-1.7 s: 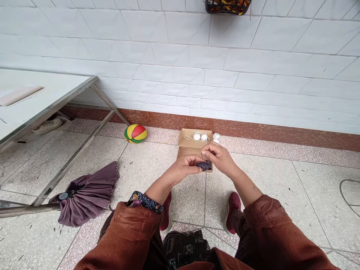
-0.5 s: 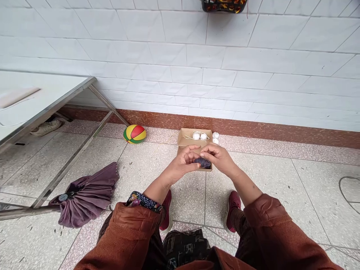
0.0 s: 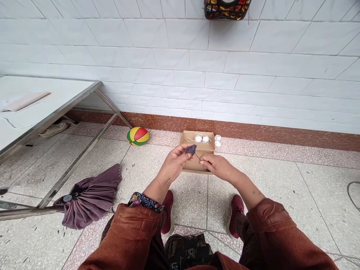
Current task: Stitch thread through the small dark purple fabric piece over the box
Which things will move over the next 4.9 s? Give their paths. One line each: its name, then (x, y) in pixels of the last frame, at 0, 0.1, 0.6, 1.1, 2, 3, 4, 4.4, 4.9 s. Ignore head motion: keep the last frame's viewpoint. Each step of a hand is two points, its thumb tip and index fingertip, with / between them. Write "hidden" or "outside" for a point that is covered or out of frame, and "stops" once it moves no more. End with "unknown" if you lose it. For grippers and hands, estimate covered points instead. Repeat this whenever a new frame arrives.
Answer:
small dark purple yarn bundle: (191, 150) (190, 149) (203, 161) (194, 153) (197, 155) (193, 152) (200, 161) (202, 161) (194, 150)
left hand: (192, 154)/(192, 146) (192, 154)/(191, 146) (204, 167)/(204, 146) (198, 156)/(195, 151) (199, 159)/(197, 152) (197, 157)/(194, 151) (203, 165)/(205, 160) (202, 167)/(205, 150) (196, 155)/(195, 147)
right hand: (201, 162)/(201, 166) (199, 164)/(199, 168) (204, 152)/(204, 156) (203, 158)/(201, 160) (204, 158)/(202, 161) (201, 161)/(199, 163) (202, 157)/(202, 161) (204, 153)/(204, 156) (200, 163)/(197, 164)

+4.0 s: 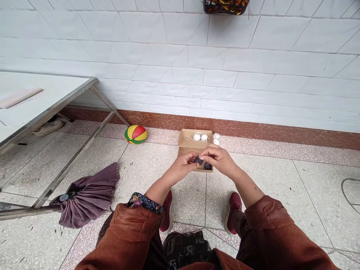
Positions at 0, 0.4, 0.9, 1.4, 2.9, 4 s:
small dark purple yarn bundle: (199, 160) (200, 161) (193, 150) (202, 161) (206, 166) (224, 150)
left hand: (202, 164)/(203, 159) (201, 167)/(203, 149) (194, 154)/(193, 146) (202, 168)/(201, 157) (207, 170)/(208, 165) (225, 157)/(227, 144)
right hand: (201, 157)/(200, 160) (203, 152)/(202, 155) (198, 163)/(196, 164) (204, 151)/(204, 155) (204, 158)/(204, 162) (227, 149)/(227, 153)

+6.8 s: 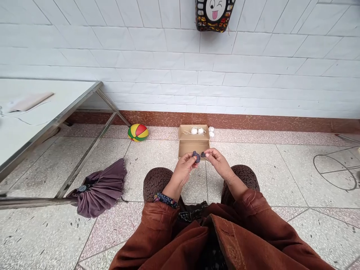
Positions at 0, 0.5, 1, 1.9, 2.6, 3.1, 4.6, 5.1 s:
small dark purple yarn bundle: (196, 157) (196, 158) (206, 164) (205, 165) (206, 167) (194, 148) (205, 135) (197, 129)
left hand: (199, 157)/(197, 157) (196, 157)/(193, 158) (211, 166)/(207, 164) (207, 169)/(204, 162) (208, 171)/(205, 165) (196, 151)/(190, 147) (207, 138)/(205, 128) (199, 130)/(195, 125)

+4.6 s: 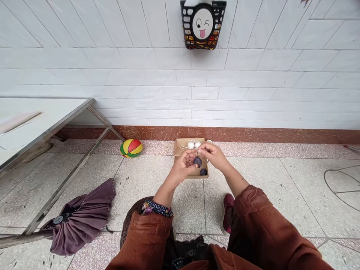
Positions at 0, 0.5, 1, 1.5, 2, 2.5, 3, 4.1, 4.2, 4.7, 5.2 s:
small dark purple yarn bundle: (197, 161) (188, 153) (198, 163) (188, 154) (197, 159) (195, 158) (185, 154) (186, 154) (186, 154) (194, 159) (187, 155)
left hand: (199, 165)/(197, 152) (190, 156)/(186, 149) (199, 166)/(197, 149) (190, 156)/(188, 149) (198, 161)/(200, 155) (196, 161)/(196, 150) (188, 156)/(185, 152) (189, 157)/(185, 151) (190, 158)/(186, 151) (195, 163)/(194, 153) (189, 158)/(186, 151)
right hand: (198, 151)/(198, 154) (192, 162)/(194, 165) (197, 151)/(198, 155) (193, 161)/(193, 164) (198, 152)/(198, 154) (197, 151)/(198, 154) (191, 165)/(191, 167) (191, 167)/(191, 170) (192, 166)/(192, 169) (197, 154)/(197, 157) (192, 165)/(192, 168)

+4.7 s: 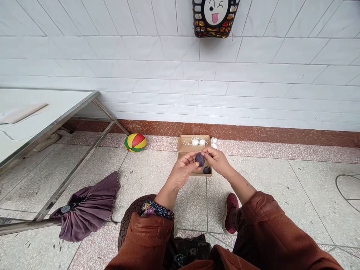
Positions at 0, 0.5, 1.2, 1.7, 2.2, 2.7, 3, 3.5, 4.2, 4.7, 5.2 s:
small dark purple yarn bundle: (200, 159) (191, 154) (199, 161) (185, 150) (203, 163) (190, 155) (199, 163) (192, 156) (202, 166) (201, 163) (195, 160)
left hand: (200, 163)/(199, 153) (194, 157)/(191, 150) (198, 162)/(200, 152) (187, 154)/(183, 146) (203, 167)/(204, 155) (193, 158)/(190, 152) (201, 168)/(202, 159) (192, 159)/(192, 151) (204, 171)/(208, 166) (201, 166)/(200, 156) (199, 164)/(197, 157)
right hand: (202, 153)/(202, 157) (197, 165)/(197, 168) (201, 153)/(201, 156) (195, 166)/(193, 169) (204, 151)/(204, 155) (195, 167)/(195, 171) (202, 156)/(203, 159) (197, 160)/(196, 163) (203, 157)/(202, 161) (204, 154)/(204, 157) (200, 164)/(200, 166)

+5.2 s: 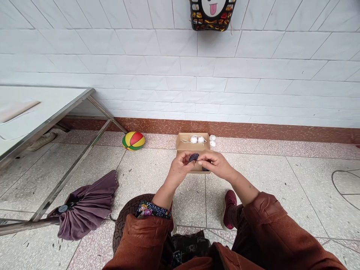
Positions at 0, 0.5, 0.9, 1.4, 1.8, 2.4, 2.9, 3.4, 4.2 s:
small dark purple yarn bundle: (193, 158) (192, 154) (201, 164) (191, 156) (193, 156) (198, 161) (199, 163) (192, 156) (193, 157)
left hand: (197, 162)/(195, 155) (194, 159)/(189, 152) (201, 168)/(198, 161) (195, 161)/(190, 154) (194, 162)/(190, 155) (198, 166)/(195, 158) (200, 167)/(197, 160) (194, 160)/(189, 154) (193, 160)/(190, 154)
right hand: (198, 162)/(198, 164) (196, 162)/(196, 166) (200, 152)/(200, 156) (195, 165)/(195, 168) (197, 158)/(197, 162) (200, 154)/(200, 158) (202, 154)/(202, 157) (195, 166)/(194, 168) (196, 161)/(196, 164)

